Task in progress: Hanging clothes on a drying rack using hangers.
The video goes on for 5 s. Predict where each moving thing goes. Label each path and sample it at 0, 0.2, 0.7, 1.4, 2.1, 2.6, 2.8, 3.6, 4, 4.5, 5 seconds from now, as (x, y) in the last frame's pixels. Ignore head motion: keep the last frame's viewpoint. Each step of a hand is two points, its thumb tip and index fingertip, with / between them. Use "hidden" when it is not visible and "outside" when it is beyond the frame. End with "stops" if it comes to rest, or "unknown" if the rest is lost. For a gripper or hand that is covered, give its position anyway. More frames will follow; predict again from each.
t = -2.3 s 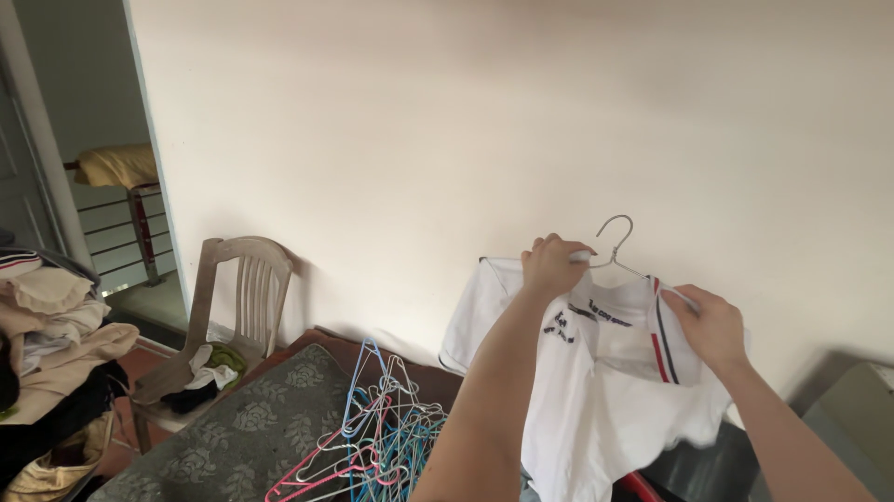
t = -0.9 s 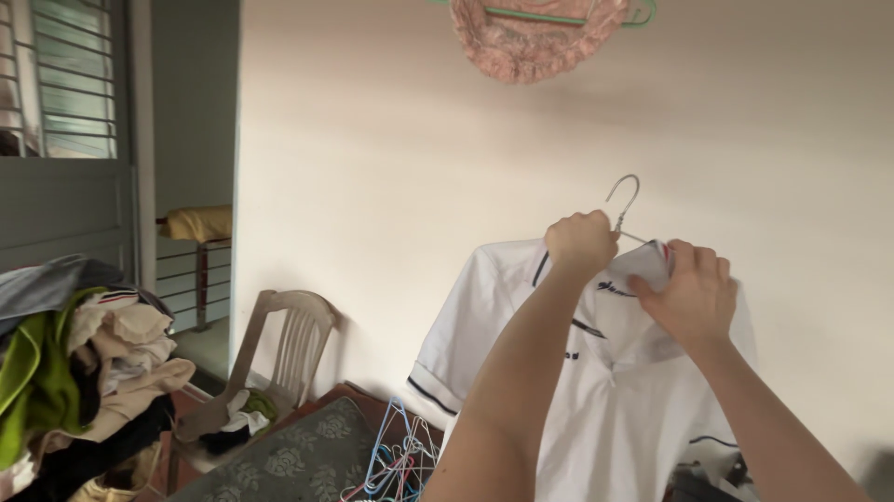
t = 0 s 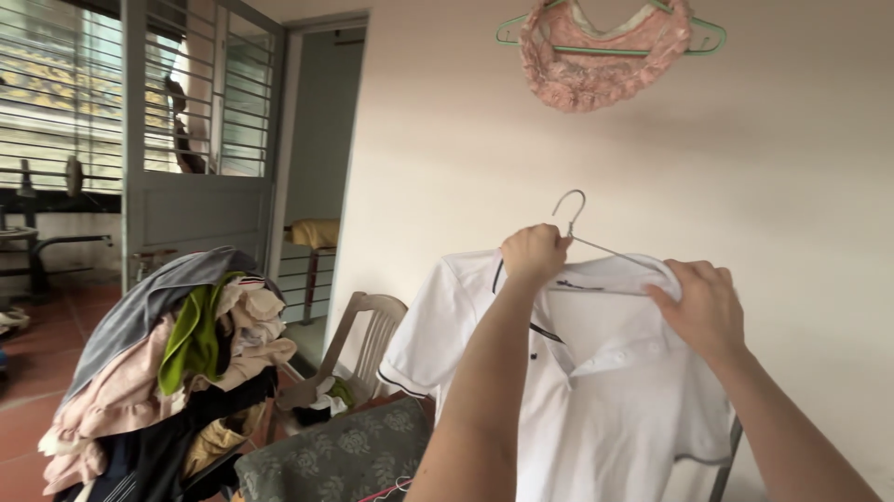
white polo shirt on a wire hanger: (576, 383) (551, 373) (525, 355) (360, 317) (261, 307) (238, 305) (237, 301) (154, 314) (93, 312) (71, 289) outside
left hand: (566, 240)/(553, 252) (556, 233)/(545, 241) (507, 218)/(502, 213) (258, 167)/(260, 162) (121, 172)/(121, 186) (69, 171)/(63, 157) (37, 165)/(31, 152) (62, 153)/(77, 169) (2, 143)/(13, 137) outside outside
right hand: (653, 285)/(667, 269) (663, 266)/(662, 253) (592, 238)/(597, 234) (411, 193)/(414, 186) (305, 195)/(315, 185) (264, 181)/(280, 170) (278, 177)/(292, 168) (199, 164)/(211, 155) (138, 178)/(166, 176) (88, 163)/(114, 156) (26, 145)/(41, 137)

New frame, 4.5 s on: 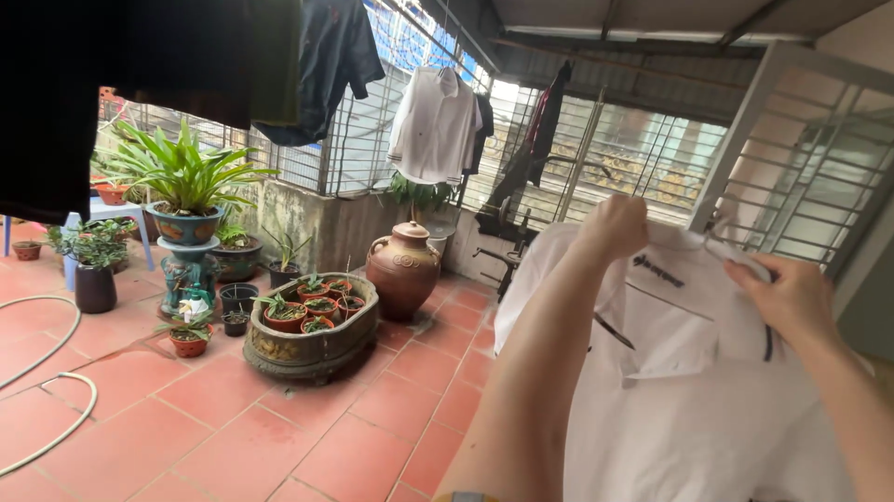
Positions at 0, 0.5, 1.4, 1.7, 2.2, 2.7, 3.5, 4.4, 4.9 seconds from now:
white polo shirt on a wire hanger: (664, 376) (610, 338) (517, 264) (518, 248) (507, 227) (508, 216) (513, 196) (511, 185) (512, 182)
left hand: (631, 227)/(637, 233) (595, 224)/(585, 229) (509, 170)/(488, 182) (505, 164)/(495, 170) (496, 159)/(486, 160) (487, 175)/(490, 171) (508, 160)/(503, 157) (520, 154)/(520, 141) (522, 150)/(527, 143)
right hand: (726, 264)/(744, 257) (674, 238)/(683, 231) (572, 195)/(584, 202) (568, 185)/(576, 199) (546, 177)/(563, 193) (539, 167)/(550, 176) (536, 161)/(542, 159) (530, 153)/(535, 152) (530, 148)/(534, 146)

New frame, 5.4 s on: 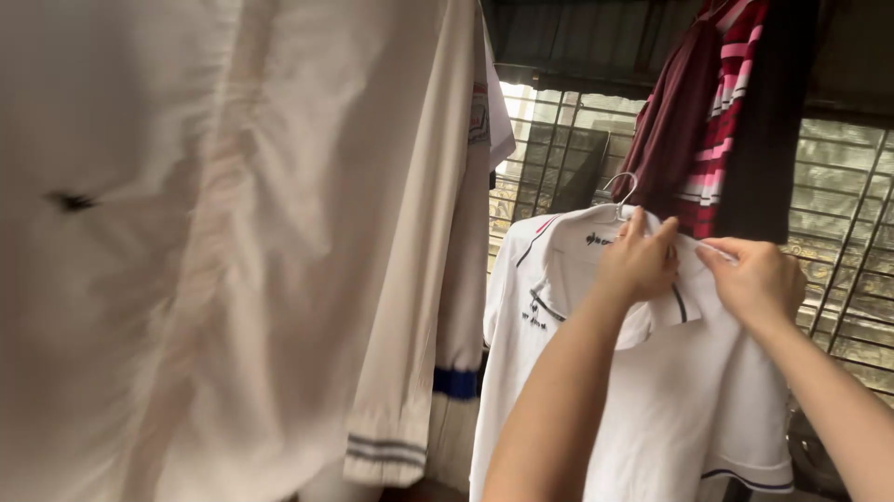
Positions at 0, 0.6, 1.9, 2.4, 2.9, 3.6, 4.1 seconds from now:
white polo shirt on a wire hanger: (629, 363) (575, 298) (420, 167) (398, 132) (393, 114) (382, 97) (388, 96)
left hand: (672, 257)/(679, 219) (599, 228)/(584, 192) (449, 128)/(444, 106) (424, 106)/(425, 95) (410, 89)/(412, 64) (383, 52)/(385, 41) (392, 68)/(395, 36)
right hand: (702, 246)/(713, 240) (622, 219)/(632, 217) (468, 131)/(476, 133) (445, 103)/(450, 107) (429, 86)/(435, 87) (402, 50)/(404, 58) (413, 56)/(417, 55)

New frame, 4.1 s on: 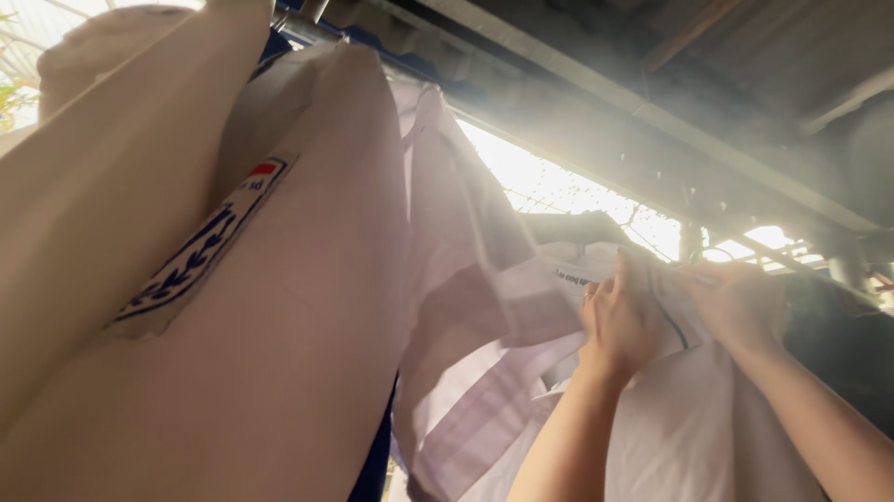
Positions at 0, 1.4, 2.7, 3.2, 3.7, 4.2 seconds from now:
white polo shirt on a wire hanger: (643, 390) (655, 304) outside stops
left hand: (634, 310)/(620, 253) (658, 208)/(645, 191) (825, 403)/(792, 351) outside outside unknown
right hand: (674, 273)/(681, 269) (676, 192)/(691, 216) (840, 398)/(849, 344) outside outside unknown

